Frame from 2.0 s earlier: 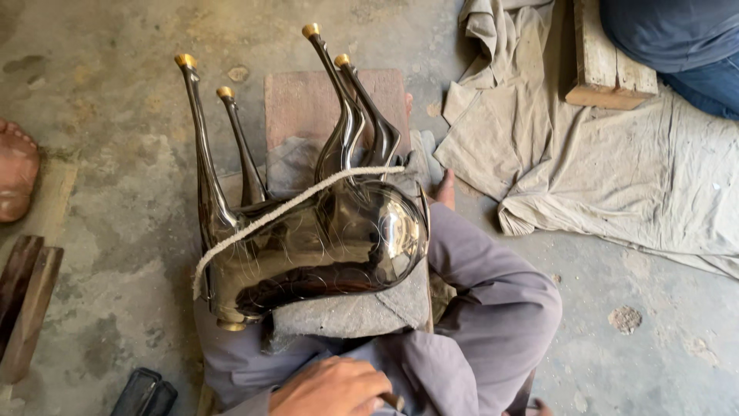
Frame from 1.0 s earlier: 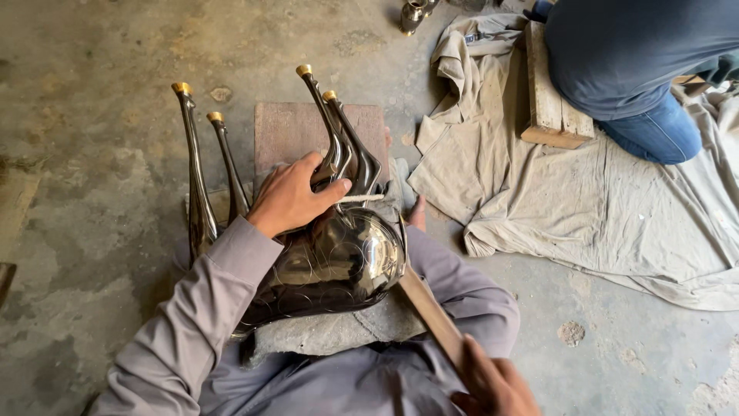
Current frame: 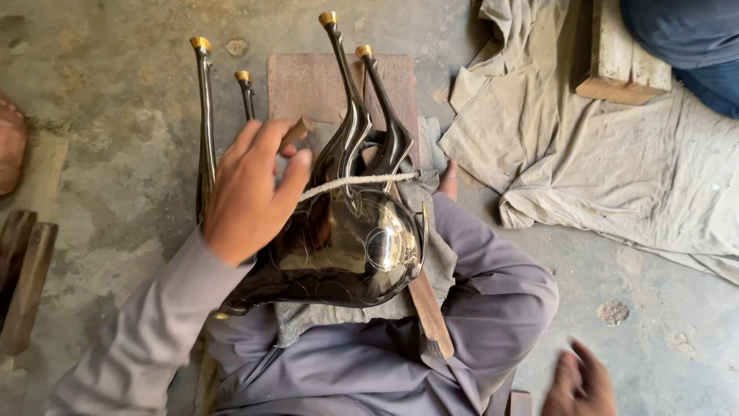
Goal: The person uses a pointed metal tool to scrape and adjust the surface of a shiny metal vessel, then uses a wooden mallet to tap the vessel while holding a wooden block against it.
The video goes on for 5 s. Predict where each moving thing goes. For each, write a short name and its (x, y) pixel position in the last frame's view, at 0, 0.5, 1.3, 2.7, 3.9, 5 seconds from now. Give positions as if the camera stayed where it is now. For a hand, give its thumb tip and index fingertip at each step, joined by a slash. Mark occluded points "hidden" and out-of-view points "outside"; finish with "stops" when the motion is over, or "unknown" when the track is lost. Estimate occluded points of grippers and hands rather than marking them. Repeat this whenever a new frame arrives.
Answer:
pointed metal chisel: (291, 135) (282, 251) (337, 287) hidden (457, 299) (424, 268)
thick wooden mallet bat: hidden (505, 375) (502, 229) (469, 280) (572, 347) (582, 340)
left hand: (306, 153)/(301, 135) (315, 269)/(296, 240) (367, 290)/(341, 272) (390, 292)/(377, 257) (428, 296)/(466, 290) (414, 295)/(440, 257)
right hand: (464, 116)/(414, 113) (474, 339)/(493, 350) (519, 325)/(580, 264) (578, 330)/(551, 256) (516, 374)/(542, 353) (525, 360)/(571, 348)

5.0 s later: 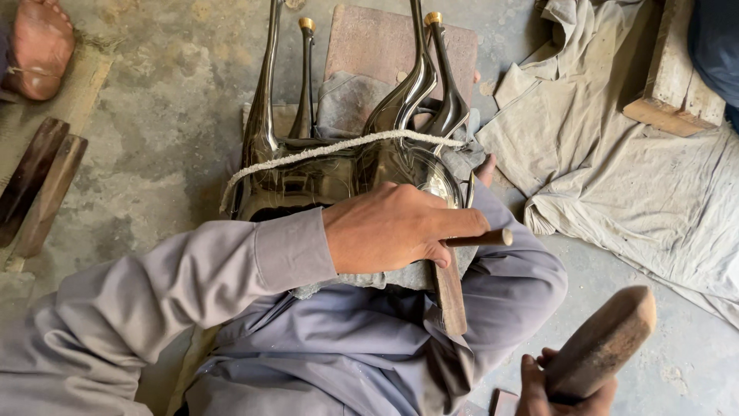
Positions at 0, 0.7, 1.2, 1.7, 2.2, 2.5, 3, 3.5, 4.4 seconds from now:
pointed metal chisel: (471, 239) (478, 236) (447, 224) (436, 224) (425, 224) (414, 233) (458, 220) (501, 261) (501, 270)
thick wooden mallet bat: (595, 349) (620, 266) (620, 228) (493, 279) (622, 274) (570, 241) (562, 238) (581, 313) (575, 356)
left hand: (455, 265)/(492, 230) (435, 236)/(472, 224) (431, 241)/(451, 213) (414, 253)/(408, 226) (440, 243)/(427, 213) (437, 245)/(420, 219) (457, 250)/(459, 213) (463, 259)/(494, 253) (468, 262)/(510, 263)
right hand: (533, 359)/(581, 356) (597, 318)/(637, 278) (625, 309)/(652, 249) (612, 351)/(614, 269) (659, 328)/(705, 294) (641, 295)/(675, 243) (638, 301)/(655, 231) (535, 348)/(572, 325) (509, 351)/(544, 343)

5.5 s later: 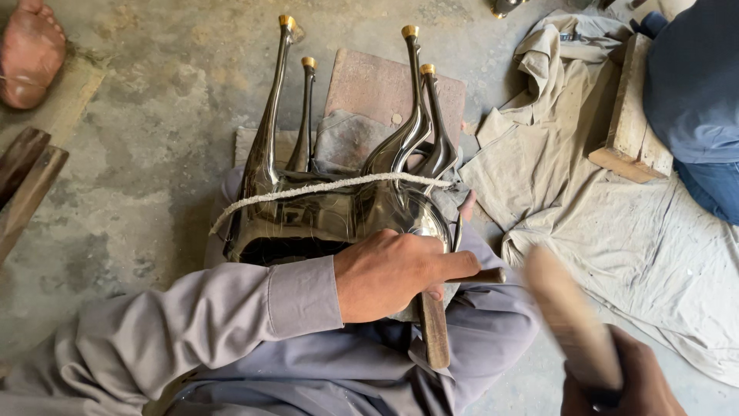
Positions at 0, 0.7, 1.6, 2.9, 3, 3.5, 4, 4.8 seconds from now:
pointed metal chisel: (471, 276) (383, 244) (411, 257) (473, 268) (480, 282) (492, 291) (448, 249) (451, 256)
thick wooden mallet bat: (573, 324) (585, 284) (492, 261) (631, 356) (600, 351) (597, 345) (625, 247) (465, 302)
left hand: (436, 288)/(471, 266) (410, 263)/(389, 251) (423, 276)/(403, 262) (459, 295)/(497, 248) (459, 299)/(506, 265) (461, 278)/(502, 283) (439, 271)/(446, 244) (407, 296)/(397, 286)
right hand: (578, 364)/(607, 331) (613, 346)/(640, 292) (608, 315)/(570, 235) (564, 368)/(611, 349) (561, 369)/(609, 353) (548, 361)/(599, 350) (597, 330)/(628, 266) (599, 385)/(565, 284)

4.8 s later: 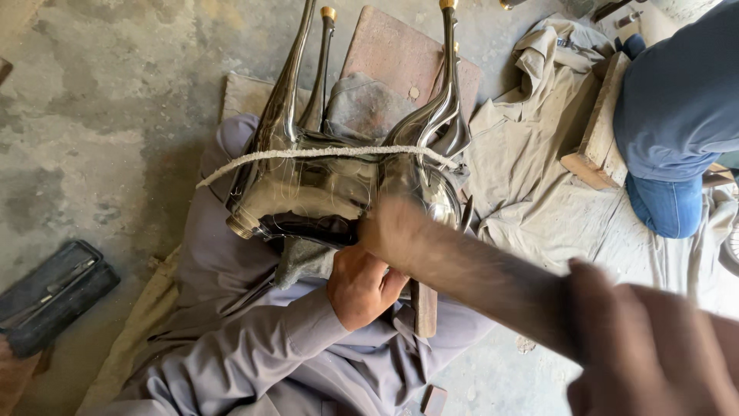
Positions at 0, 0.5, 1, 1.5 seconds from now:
pointed metal chisel: (462, 237) (464, 241) (490, 283) (480, 258)
thick wooden mallet bat: (479, 280) (593, 330) (581, 346) (596, 307)
left hand: (409, 269)/(403, 259) (458, 263)/(487, 222) (457, 272)/(502, 279) (443, 257)/(483, 246)
right hand: (592, 359)/(580, 272) (561, 353)/(612, 346) (527, 338)/(563, 331) (542, 329)/(578, 313)

